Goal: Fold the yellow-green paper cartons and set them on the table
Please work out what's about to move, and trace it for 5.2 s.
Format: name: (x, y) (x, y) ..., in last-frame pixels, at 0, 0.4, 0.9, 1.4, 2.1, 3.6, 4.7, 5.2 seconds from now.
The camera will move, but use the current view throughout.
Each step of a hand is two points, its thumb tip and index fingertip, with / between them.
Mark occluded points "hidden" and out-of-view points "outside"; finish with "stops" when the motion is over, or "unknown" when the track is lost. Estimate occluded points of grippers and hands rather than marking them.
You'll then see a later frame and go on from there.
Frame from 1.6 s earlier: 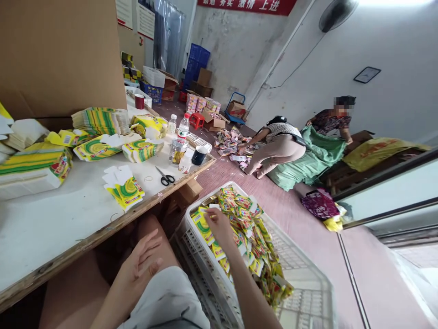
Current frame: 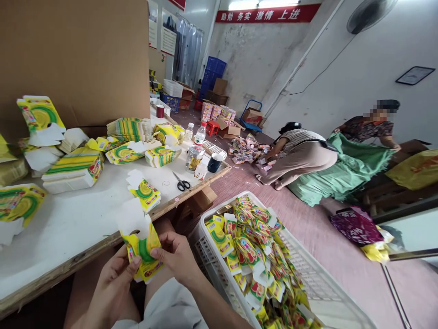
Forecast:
yellow-green paper carton: (142, 247) (143, 249) (155, 252) (164, 268) (163, 269) hidden hidden hidden
yellow-green paper carton: hidden hidden hidden hidden (144, 193) (144, 193) (144, 203) (142, 249)
left hand: (143, 255)/(146, 236) (142, 246)/(142, 239) (151, 257)/(143, 232) (158, 264)/(147, 232) (161, 263)/(163, 237) (178, 264)/(178, 249) (123, 244)/(125, 224) (133, 242)/(145, 228)
right hand: (150, 251)/(154, 245) (152, 253)/(157, 257) (164, 248)/(164, 227) (168, 245)/(162, 253) (170, 252)/(168, 236) (167, 195)/(174, 187) (158, 200)/(157, 200) (148, 248)/(148, 241)

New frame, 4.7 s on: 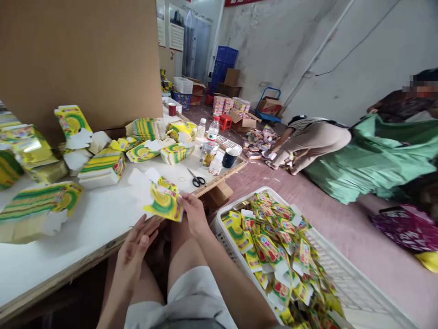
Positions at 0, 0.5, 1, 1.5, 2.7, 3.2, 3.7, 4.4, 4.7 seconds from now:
yellow-green paper carton: (163, 198) (164, 241) (165, 243) (177, 245) (195, 264) (206, 262) (243, 218) (245, 222) (245, 222)
yellow-green paper carton: hidden (165, 188) (165, 188) (165, 188) (165, 188) (165, 188) (165, 188) (165, 185) (174, 183)
left hand: (147, 235)/(147, 217) (156, 234)/(165, 222) (160, 232)/(164, 227) (173, 247)/(168, 224) (194, 257)/(194, 233) (203, 255)/(197, 230) (186, 245)/(180, 227) (175, 249)/(172, 236) (164, 238)/(162, 225)
right hand: (175, 195)/(174, 196) (169, 240)/(169, 233) (175, 243)/(176, 252) (189, 237)/(188, 219) (197, 255)/(193, 237) (209, 238)/(204, 232) (236, 209)/(236, 204) (169, 190)/(175, 187) (180, 187)/(181, 186)

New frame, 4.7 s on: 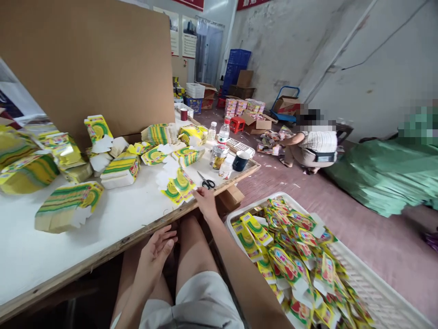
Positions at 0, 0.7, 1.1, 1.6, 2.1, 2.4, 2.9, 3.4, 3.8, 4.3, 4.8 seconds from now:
yellow-green paper carton: (182, 185) (173, 235) (180, 230) (195, 259) (200, 260) (200, 260) (199, 260) (202, 263) (263, 239) (272, 239) (280, 238)
left hand: (172, 238)/(171, 226) (171, 232)/(175, 228) (177, 239)/(165, 219) (189, 258)/(188, 236) (194, 255)/(195, 236) (195, 258)/(197, 234) (198, 255)/(196, 231) (199, 257)/(199, 236) (205, 256)/(199, 227) (192, 248)/(188, 231) (184, 251)/(183, 236)
right hand: (189, 190)/(190, 188) (181, 241)/(182, 247) (193, 244)/(196, 221) (200, 245)/(197, 234) (211, 241)/(201, 234) (209, 247)/(206, 232) (205, 247)/(203, 231) (205, 238)/(200, 234) (262, 224)/(256, 224) (272, 228)/(273, 225) (179, 192)/(184, 185)

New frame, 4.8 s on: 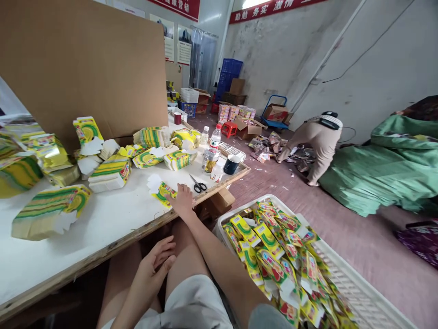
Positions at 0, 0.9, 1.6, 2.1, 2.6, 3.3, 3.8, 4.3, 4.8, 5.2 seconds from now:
yellow-green paper carton: (164, 192) (149, 236) (162, 259) (163, 252) (169, 255) (189, 278) (207, 285) (281, 307) stops
left hand: (174, 254)/(174, 239) (144, 242)/(148, 227) (167, 249)/(175, 244) (166, 256)/(171, 235) (172, 263)/(180, 239) (192, 268)/(196, 246) (204, 273)/(204, 253) (188, 250)/(186, 234) (172, 245)/(172, 233) (165, 244)/(165, 233)

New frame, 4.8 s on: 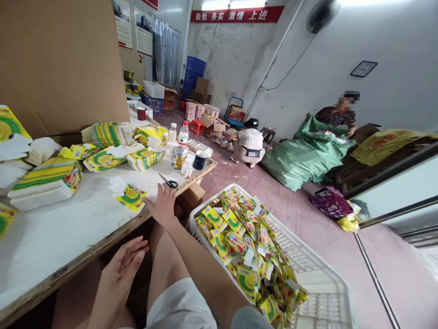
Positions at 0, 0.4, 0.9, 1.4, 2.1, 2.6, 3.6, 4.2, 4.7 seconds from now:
yellow-green paper carton: (131, 196) (134, 197) (144, 203) (127, 255) (141, 274) (136, 278) (191, 277) (207, 287) (210, 305)
left hand: (142, 251)/(142, 238) (134, 251)/(133, 240) (122, 236)/(129, 222) (130, 243)/(142, 231) (154, 258)/(152, 268) (140, 283)/(145, 267) (190, 288)/(174, 260) (207, 292)/(192, 266) (208, 304)/(184, 258)
right hand: (148, 199)/(157, 188) (145, 198)/(151, 195) (154, 213)/(155, 220) (142, 252)/(146, 243) (152, 254)/(148, 262) (150, 261)/(153, 270) (193, 263)/(191, 264) (206, 266)/(202, 262) (211, 273)/(206, 276)

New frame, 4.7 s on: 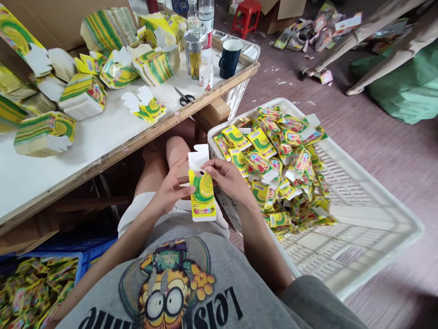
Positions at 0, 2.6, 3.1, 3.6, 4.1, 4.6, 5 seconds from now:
yellow-green paper carton: (202, 190) (183, 156) (194, 158) (246, 155) hidden hidden hidden
yellow-green paper carton: (151, 108) (151, 108) (151, 108) (151, 108) (151, 106) (129, 135) (134, 143)
left hand: (198, 187)/(187, 159) (106, 174)/(127, 166) (74, 172)/(97, 151) (101, 149)/(110, 149) (76, 143)/(101, 130) (107, 128)/(119, 123) (117, 137)/(129, 127)
right hand: (204, 167)/(203, 172) (178, 139)/(190, 138) (192, 142)/(201, 137) (240, 128)/(245, 129) (153, 109)/(157, 104) (135, 129)/(141, 131) (136, 142)/(145, 142)

